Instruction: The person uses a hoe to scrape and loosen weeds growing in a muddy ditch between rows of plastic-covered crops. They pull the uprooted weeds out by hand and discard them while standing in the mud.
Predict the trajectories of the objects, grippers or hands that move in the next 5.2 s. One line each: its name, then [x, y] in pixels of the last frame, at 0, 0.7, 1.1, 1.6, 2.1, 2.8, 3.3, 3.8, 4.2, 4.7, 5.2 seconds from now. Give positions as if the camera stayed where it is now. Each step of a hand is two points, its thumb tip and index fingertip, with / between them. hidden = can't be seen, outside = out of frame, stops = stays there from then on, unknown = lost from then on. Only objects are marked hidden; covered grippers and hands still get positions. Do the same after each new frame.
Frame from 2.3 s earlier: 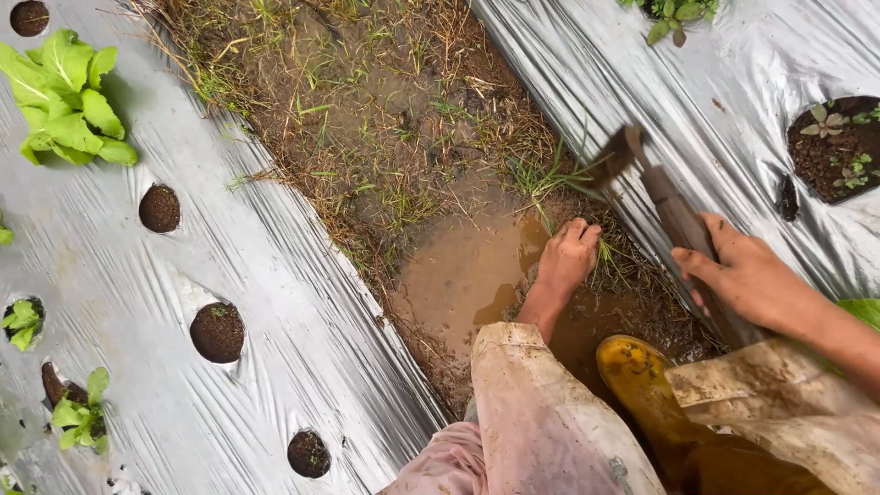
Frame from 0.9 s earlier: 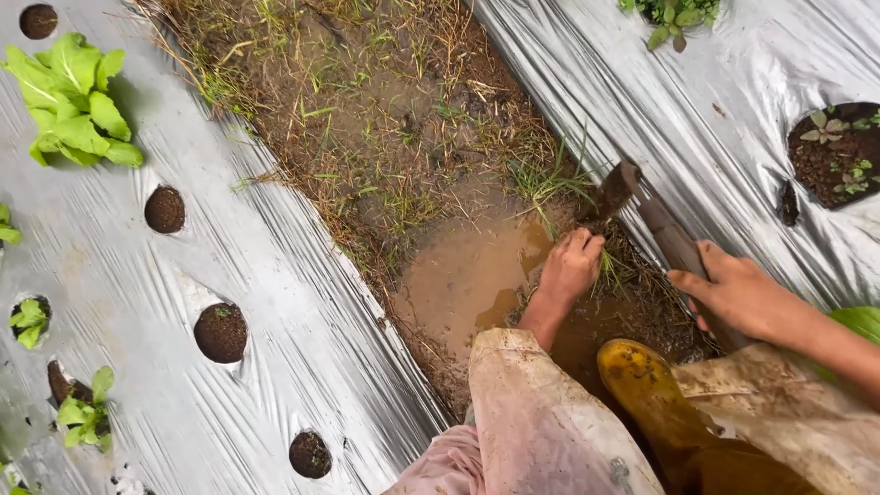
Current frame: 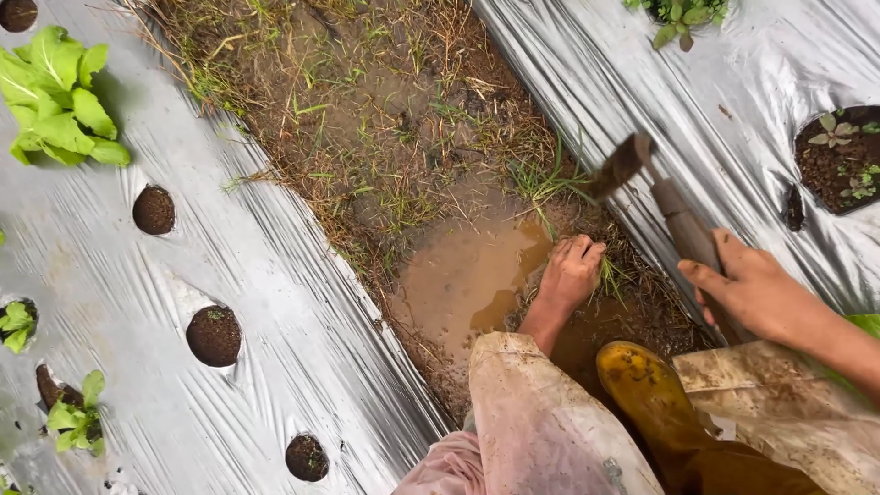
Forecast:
small hoe with wooden handle: [685, 227] [681, 241] [682, 224] [691, 229] [704, 228] [689, 231] [691, 239] [681, 252] [689, 252] [680, 246] [651, 269]
clump of muddy weeds: [602, 274] [604, 275] [604, 284] [599, 272] [619, 269] [620, 275] [619, 277] [618, 277] [619, 287] [605, 280] [610, 297]
left hand: [594, 253]/[601, 242] [598, 258]/[606, 248] [594, 264]/[604, 254] [585, 234]/[590, 224] [593, 244]/[605, 224] [600, 250]/[601, 246] [593, 252]/[598, 247] [594, 253]/[601, 251] [589, 265]/[609, 255] [570, 274]/[586, 244] [575, 285]/[592, 268]
right hand: [684, 264]/[694, 277] [688, 282]/[705, 301] [686, 258]/[690, 269] [699, 270]/[716, 298] [702, 273]/[727, 240] [690, 275]/[702, 281] [702, 276]/[706, 284] [688, 291]/[693, 300] [696, 289]/[699, 300] [680, 274]/[668, 275] [647, 283]/[666, 302]

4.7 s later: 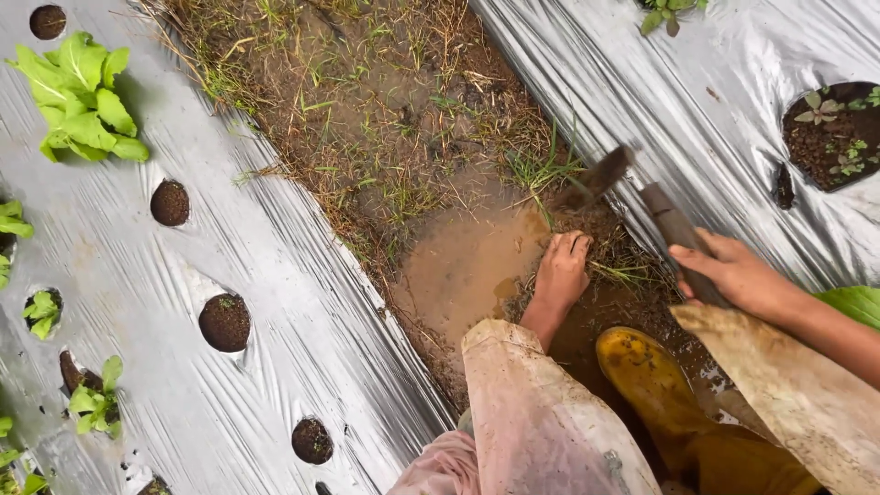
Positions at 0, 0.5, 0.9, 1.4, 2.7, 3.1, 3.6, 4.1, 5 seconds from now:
small hoe with wooden handle: [674, 228] [647, 253] [651, 261] [670, 285] [713, 266] [699, 280] [715, 281] [725, 283] [736, 275]
clump of muddy weeds: [605, 269] [611, 286] [611, 288] [616, 290] [652, 276] [647, 277] [641, 296] [649, 299] [653, 296]
left hand: [570, 264]/[585, 234] [576, 276]/[592, 258] [575, 280]/[596, 263] [583, 277]/[605, 262] [645, 282]/[634, 241] [629, 280]/[638, 255] [617, 296]/[627, 284] [620, 291]/[632, 287] [644, 307]/[651, 270]
right hand: [674, 255]/[663, 258] [643, 267]/[663, 286] [651, 279]/[674, 293] [673, 302]/[694, 325] [715, 305]/[740, 277] [704, 320]/[729, 301] [722, 316]/[747, 304] [735, 322]/[757, 313] [731, 315]/[765, 290]

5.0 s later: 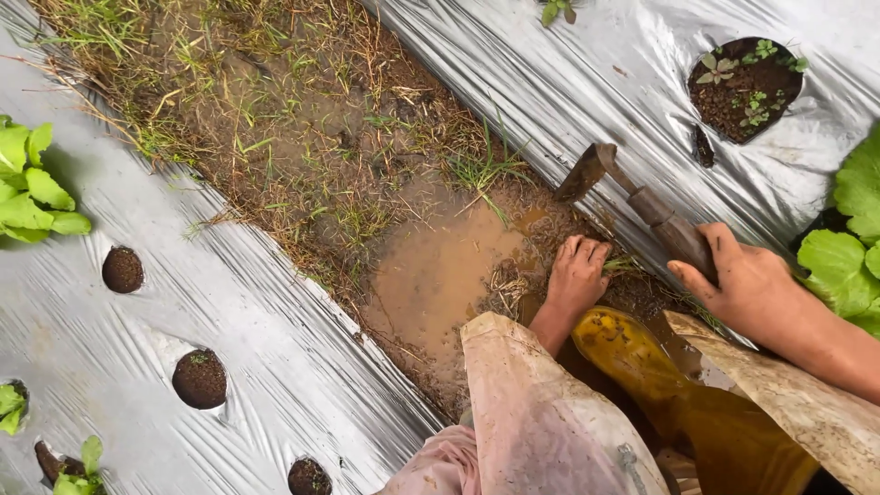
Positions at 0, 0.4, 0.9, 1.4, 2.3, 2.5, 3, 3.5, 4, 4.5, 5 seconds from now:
small hoe with wooden handle: [674, 232] [664, 237] [663, 251] [662, 234] [654, 241] [647, 232] [564, 247] [603, 241] [647, 270] [636, 256] [645, 234]
clump of muddy weeds: [615, 265] [600, 287] [606, 276] [599, 286] [588, 284] [589, 282] [555, 288] [579, 276] [540, 301] [504, 319] [488, 315]
left hand: [607, 278]/[606, 241] [591, 297]/[596, 270] [596, 285]/[588, 267] [590, 295]/[585, 277] [577, 299]/[586, 262] [575, 298]/[585, 264] [542, 313]/[532, 283] [575, 302]/[576, 267] [562, 319]/[566, 302] [539, 304]/[532, 284] [585, 282]/[593, 251]
right hand: [676, 271]/[703, 241] [671, 273]/[693, 239] [674, 290]/[700, 262] [668, 267]/[691, 249] [667, 274]/[692, 255] [663, 265]/[680, 243] [559, 259]/[578, 232] [606, 252]/[630, 280] [650, 285]/[674, 308] [639, 272]/[658, 247] [645, 252]/[661, 255]

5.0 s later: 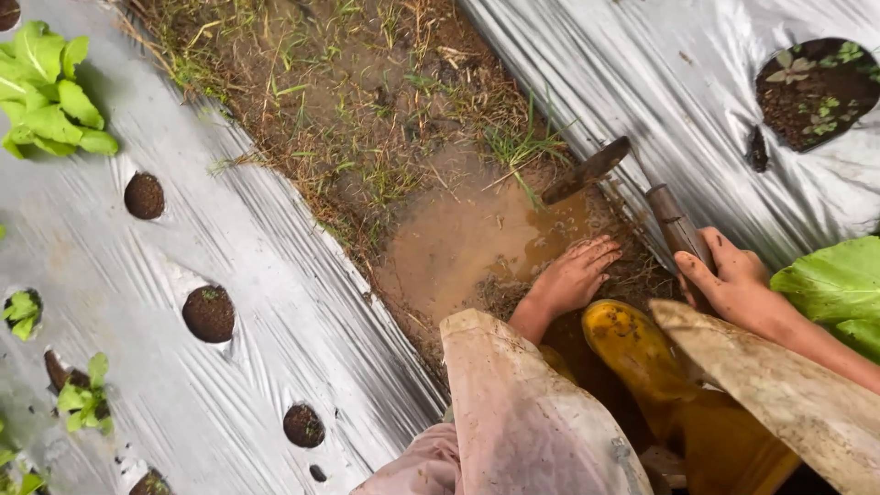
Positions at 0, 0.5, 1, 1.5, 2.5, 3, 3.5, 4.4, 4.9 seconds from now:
small hoe with wooden handle: [682, 237] [670, 271] [676, 283] [683, 283] [694, 259] [696, 245] [688, 244] [597, 206] [574, 222]
clump of muddy weeds: [498, 300] [498, 300] [498, 300] [498, 300] [498, 300] [498, 300] [498, 300] [459, 322] [423, 339]
left hand: [606, 278]/[619, 249] [577, 298]/[561, 289] [614, 275]/[612, 265] [628, 276]/[646, 251] [606, 253]/[603, 255] [608, 264]/[607, 242] [583, 276]/[610, 266] [512, 353]/[498, 323] [464, 296]/[461, 287]
right hand: [680, 254]/[694, 260] [670, 285]/[691, 291] [686, 300]/[696, 285] [688, 302]/[693, 284] [693, 281]/[723, 255] [691, 265]/[728, 247] [683, 263]/[687, 277] [589, 217]/[601, 227] [568, 238]/[592, 254]

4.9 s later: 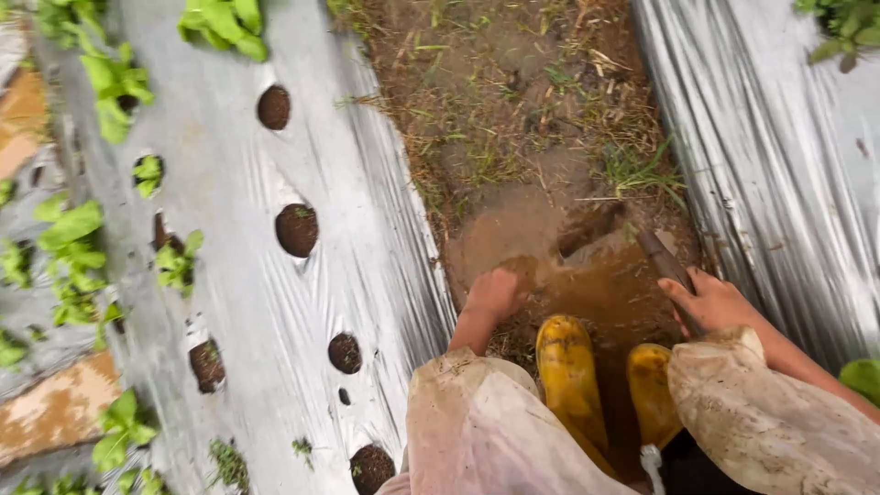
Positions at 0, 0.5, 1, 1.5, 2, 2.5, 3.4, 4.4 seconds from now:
small hoe with wooden handle: [667, 268] [681, 246] [688, 242] [665, 285] [667, 259] [666, 297] [672, 281] [672, 186]
left hand: [527, 296]/[526, 287] [576, 280]/[575, 263] [571, 276]/[568, 263] [571, 284]/[565, 272] [573, 294]/[566, 283] [576, 295]/[567, 278] [581, 294]/[577, 273] [554, 267]/[569, 242]
right hand: [657, 282]/[671, 304] [667, 264]/[702, 261] [679, 268]/[685, 272] [657, 289]/[686, 284] [655, 285]/[672, 287] [663, 306]/[675, 300] [667, 298]/[685, 298] [672, 224]/[686, 206]

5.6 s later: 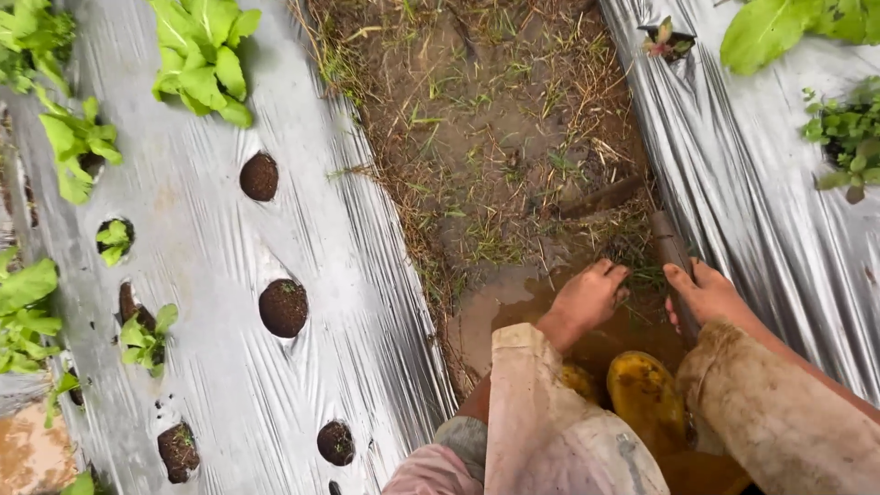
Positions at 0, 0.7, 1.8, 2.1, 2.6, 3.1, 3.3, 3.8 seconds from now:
small hoe with wooden handle: [671, 252] [664, 243] [680, 251] [686, 228] [666, 253] [663, 244] [675, 248] [677, 254]
left hand: [625, 292]/[628, 269] [617, 285]/[632, 268] [553, 223]/[567, 218] [564, 223]/[573, 221] [605, 266]/[605, 254] [619, 249]/[606, 219] [611, 255]/[604, 219] [609, 257]/[620, 219]
right hand: [664, 260]/[684, 261] [656, 251]/[660, 269] [672, 254]/[675, 262] [678, 238]/[682, 244] [654, 263]/[663, 298] [653, 257]/[665, 277] [665, 260]/[676, 275] [667, 269]/[684, 291]

